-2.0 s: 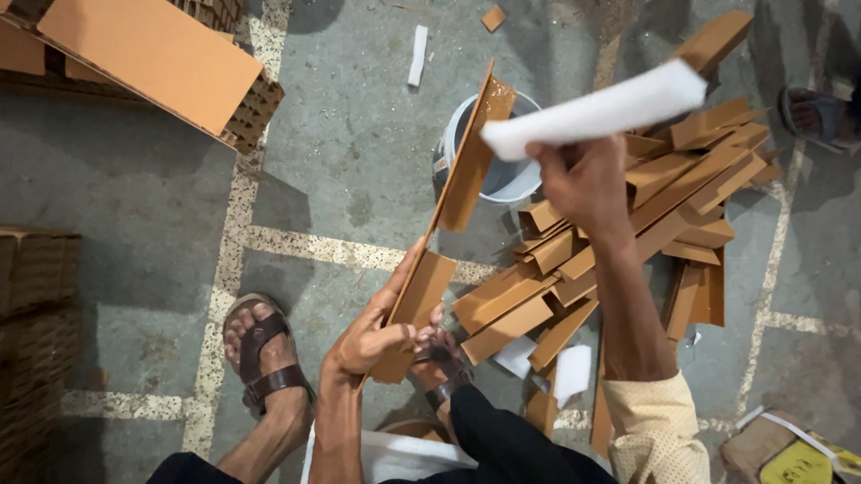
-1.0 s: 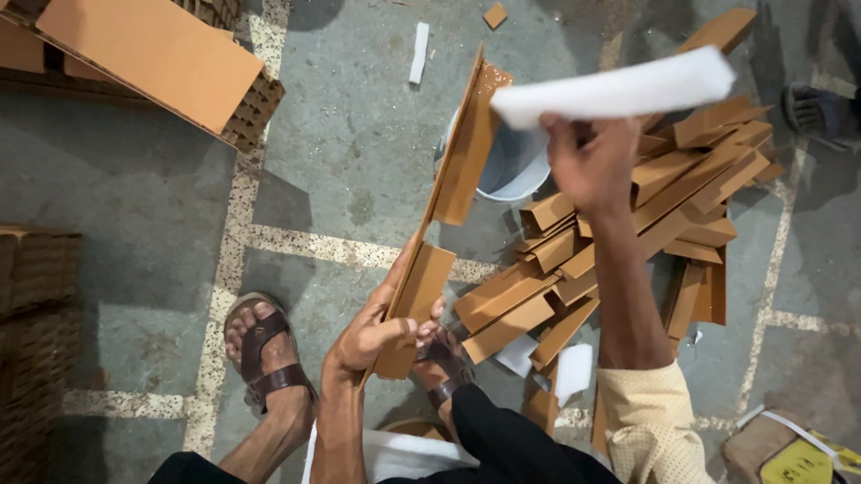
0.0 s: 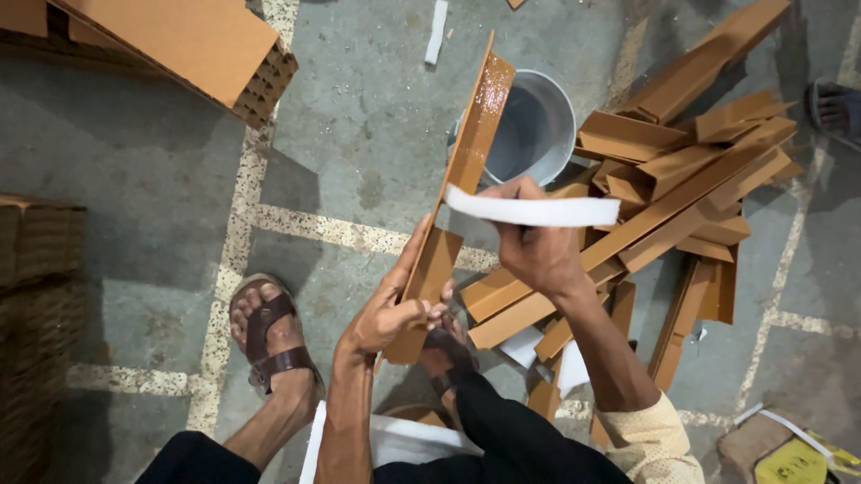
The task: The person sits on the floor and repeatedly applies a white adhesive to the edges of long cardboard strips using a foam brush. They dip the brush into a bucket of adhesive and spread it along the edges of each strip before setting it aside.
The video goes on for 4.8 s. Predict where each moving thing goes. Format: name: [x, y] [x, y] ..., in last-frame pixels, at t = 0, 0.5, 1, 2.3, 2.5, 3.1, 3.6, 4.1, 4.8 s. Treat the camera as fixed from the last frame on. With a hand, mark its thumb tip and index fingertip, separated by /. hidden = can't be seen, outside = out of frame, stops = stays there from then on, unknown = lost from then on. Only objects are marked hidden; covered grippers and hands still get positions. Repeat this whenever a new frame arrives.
notched brown cardboard angle strip: [445, 207] [450, 205] [453, 201] [374, 222] [376, 221] [391, 219] [398, 215] stops
white foam applicator strip: [531, 211] [589, 164] [527, 237] [511, 110] [505, 112] [566, 115] [512, 187] [421, 239] [456, 176]
left hand: [428, 314]/[430, 219] [428, 315]/[432, 219] [424, 313]/[429, 216] [343, 246]/[391, 235] [350, 246]/[389, 234] [380, 251]/[401, 248] [392, 251]/[409, 247] [391, 256]/[412, 252] [391, 264]/[407, 260]
right hand: [493, 207]/[493, 199] [536, 158]/[537, 152] [504, 227]/[501, 217] [510, 130]/[507, 112] [503, 136]/[506, 126] [554, 131]/[555, 138] [499, 223]/[498, 216] [430, 247]/[416, 225] [430, 204]/[430, 189]

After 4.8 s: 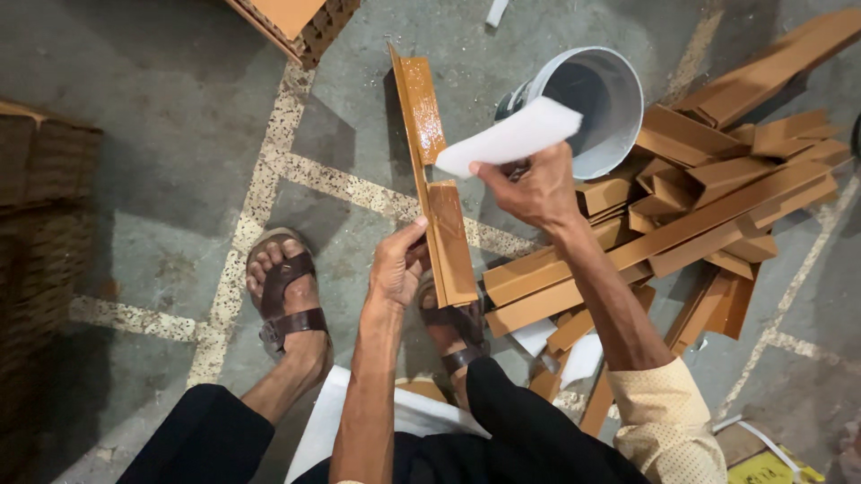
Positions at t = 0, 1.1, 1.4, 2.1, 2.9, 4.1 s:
notched brown cardboard angle strip: [430, 177] [418, 137] [415, 137] [415, 131] [410, 126] [410, 136]
white foam applicator strip: [511, 137] [480, 230] [523, 176] [509, 234] [507, 241] [483, 228]
left hand: [418, 222]/[433, 220] [406, 190]/[424, 193] [406, 183]/[424, 192] [406, 180]/[428, 194] [398, 179]/[425, 193] [396, 188]/[418, 186]
right hand: [477, 164]/[479, 147] [482, 252]/[459, 241] [488, 194]/[481, 188] [491, 250]/[475, 242] [494, 254]/[479, 248] [495, 244]/[480, 238]

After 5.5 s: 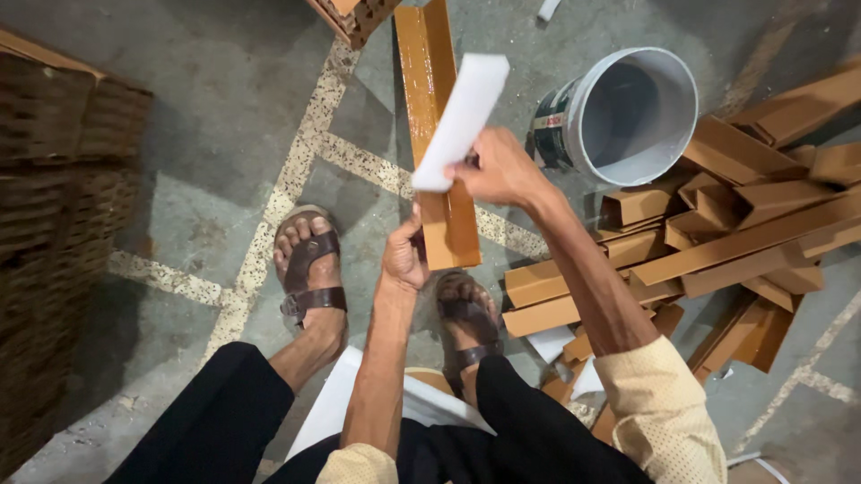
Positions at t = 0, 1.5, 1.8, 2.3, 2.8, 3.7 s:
notched brown cardboard angle strip: [433, 130] [422, 175] [419, 205] [437, 159] [457, 162] [465, 164]
white foam applicator strip: [460, 121] [698, 108] [628, 99] [714, 111] [670, 159] [556, 175]
left hand: [418, 210]/[436, 198] [345, 228]/[365, 215] [323, 200]/[347, 193] [319, 190]/[299, 137] [374, 196]/[332, 138] [425, 214]/[393, 178]
right hand: [452, 171]/[446, 155] [652, 126]/[667, 108] [614, 121]/[617, 102] [688, 130]/[681, 127] [664, 170]/[664, 184] [518, 177]/[515, 181]

